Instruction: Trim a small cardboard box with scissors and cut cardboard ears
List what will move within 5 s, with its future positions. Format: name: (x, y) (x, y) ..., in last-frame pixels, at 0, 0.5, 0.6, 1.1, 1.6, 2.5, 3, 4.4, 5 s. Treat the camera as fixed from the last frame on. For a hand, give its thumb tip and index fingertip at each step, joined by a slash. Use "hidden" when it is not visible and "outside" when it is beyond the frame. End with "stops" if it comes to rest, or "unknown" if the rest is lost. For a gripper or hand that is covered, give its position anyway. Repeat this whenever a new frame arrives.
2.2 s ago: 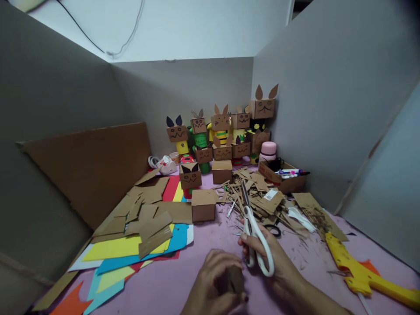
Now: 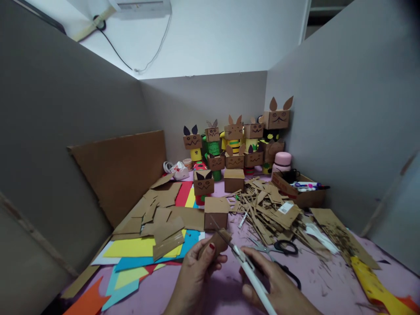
white-handled scissors: (246, 265) (246, 265) (245, 264) (260, 251) (259, 252) (245, 262) (246, 261) (249, 250) (250, 258)
brown cardboard ear: (220, 242) (219, 243) (216, 241) (243, 268) (244, 269) (227, 259) (227, 259) (239, 279) (228, 263)
left hand: (216, 244)/(216, 240) (219, 243)/(217, 240) (216, 243)/(213, 238) (245, 269)/(247, 270) (246, 277)/(245, 279) (229, 255)/(230, 262) (229, 257)/(229, 256) (240, 287)/(250, 269) (232, 272)/(229, 259)
right hand: (242, 293)/(235, 257) (243, 295)/(233, 256) (242, 293)/(234, 254) (246, 273)/(249, 241) (248, 271)/(245, 240) (244, 290)/(235, 256) (242, 287)/(235, 267) (256, 298)/(237, 262) (242, 277)/(242, 249)

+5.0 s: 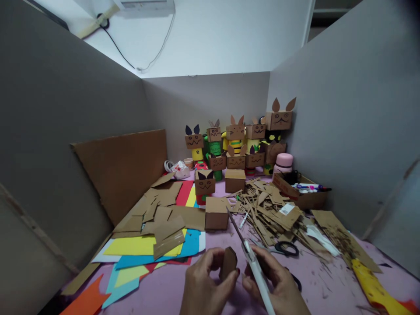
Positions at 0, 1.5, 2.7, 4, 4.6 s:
brown cardboard ear: (228, 263) (219, 258) (222, 255) stops
left hand: (233, 272)/(230, 259) (217, 245)/(215, 255) (221, 249)/(219, 253) (225, 250)/(224, 261) (225, 250)/(225, 256)
right hand: (243, 277)/(243, 250) (249, 284)/(242, 250) (249, 271)/(244, 241) (249, 280)/(241, 250) (250, 281)/(241, 259)

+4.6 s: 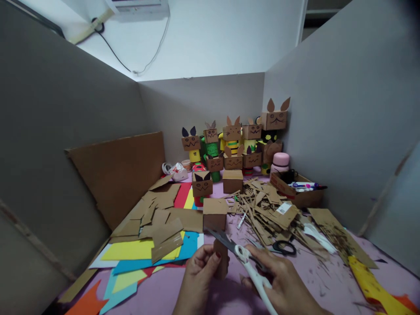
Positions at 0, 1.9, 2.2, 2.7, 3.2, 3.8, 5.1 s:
white-handled scissors: (244, 259) (256, 252) (248, 256) stops
brown cardboard ear: (221, 259) (244, 286) (223, 260) (224, 261) (225, 262) (226, 263) (224, 259)
left hand: (222, 252)/(222, 258) (241, 283)/(242, 286) (224, 255)/(224, 264) (222, 254)/(224, 266) (224, 255)/(226, 269) (226, 257)/(228, 267) (224, 254)/(227, 262)
right hand: (248, 281)/(239, 260) (247, 276)/(241, 244) (254, 277)/(240, 242) (263, 280)/(240, 244) (258, 280)/(238, 246) (258, 281)/(240, 252) (254, 279)/(240, 246)

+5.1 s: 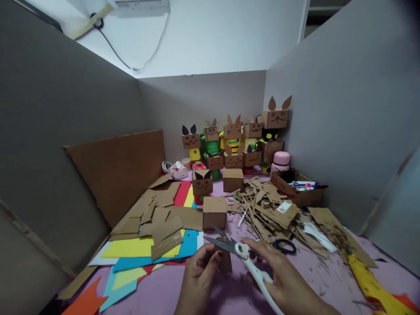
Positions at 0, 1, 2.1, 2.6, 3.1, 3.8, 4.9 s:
white-handled scissors: (245, 255) (246, 256) (254, 255) (257, 246) (283, 233) (278, 236) (257, 255)
brown cardboard ear: (224, 257) (224, 256) (237, 282) (234, 262) (213, 255) (217, 260) (229, 273)
left hand: (224, 252)/(227, 260) (225, 252)/(226, 257) (248, 286)/(243, 291) (236, 262)/(232, 262) (217, 245)/(214, 240) (223, 252)/(221, 247) (233, 259)/(233, 262)
right hand: (254, 277)/(239, 245) (248, 277)/(238, 262) (249, 281)/(240, 248) (247, 269)/(244, 241) (270, 229)/(265, 221) (270, 238)/(266, 227) (248, 275)/(247, 246)

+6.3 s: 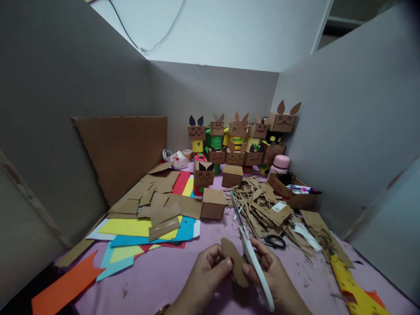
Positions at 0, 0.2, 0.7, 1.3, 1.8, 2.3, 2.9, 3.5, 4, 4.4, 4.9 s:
white-handled scissors: (249, 248) (244, 254) (250, 246) (245, 251) (245, 251) (247, 253) (252, 249) (243, 256) (243, 256) (251, 245) (240, 260)
brown cardboard ear: (234, 262) (233, 269) (233, 264) (231, 259) (229, 260) (230, 258) (226, 255) (226, 256) (230, 262) (221, 248) (214, 244)
left hand: (238, 261)/(236, 262) (229, 249)/(226, 254) (232, 251)/(231, 259) (238, 260)/(237, 261) (215, 236)/(219, 253) (234, 253)/(233, 260) (228, 247)/(228, 251) (234, 258)/(233, 252) (238, 267)/(239, 255) (227, 247)/(225, 251) (219, 244)/(219, 251)
right hand: (240, 270)/(240, 241) (237, 277)/(237, 245) (243, 262)/(242, 240) (239, 274)/(237, 245) (239, 270)/(240, 244) (240, 270)/(239, 246) (245, 258)/(242, 242) (240, 273)/(233, 249) (242, 279)/(232, 257) (250, 273)/(244, 244) (245, 286)/(234, 258)

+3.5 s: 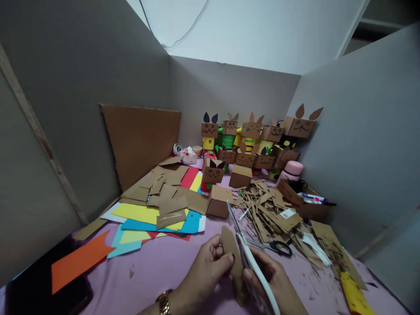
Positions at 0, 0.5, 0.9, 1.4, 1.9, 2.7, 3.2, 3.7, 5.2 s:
white-handled scissors: (248, 255) (248, 255) (257, 246) (244, 259) (243, 262) (244, 262) (247, 262) (245, 263) (243, 264)
brown cardboard ear: (231, 253) (234, 259) (226, 243) (220, 239) (224, 242) (222, 240) (221, 230) (222, 230) (226, 225)
left hand: (240, 255)/(238, 250) (243, 265)/(244, 253) (233, 243)/(230, 248) (226, 239)/(224, 246) (229, 244)/(228, 246) (229, 242)/(228, 244) (222, 235)/(217, 245) (221, 235)/(214, 246) (219, 232)/(217, 239)
right hand: (244, 271)/(237, 247) (246, 277)/(235, 255) (255, 273)/(249, 244) (249, 284)/(238, 256) (248, 290)/(234, 260) (248, 286)/(235, 257) (252, 294)/(239, 260) (249, 296)/(238, 261) (246, 294)/(236, 260)

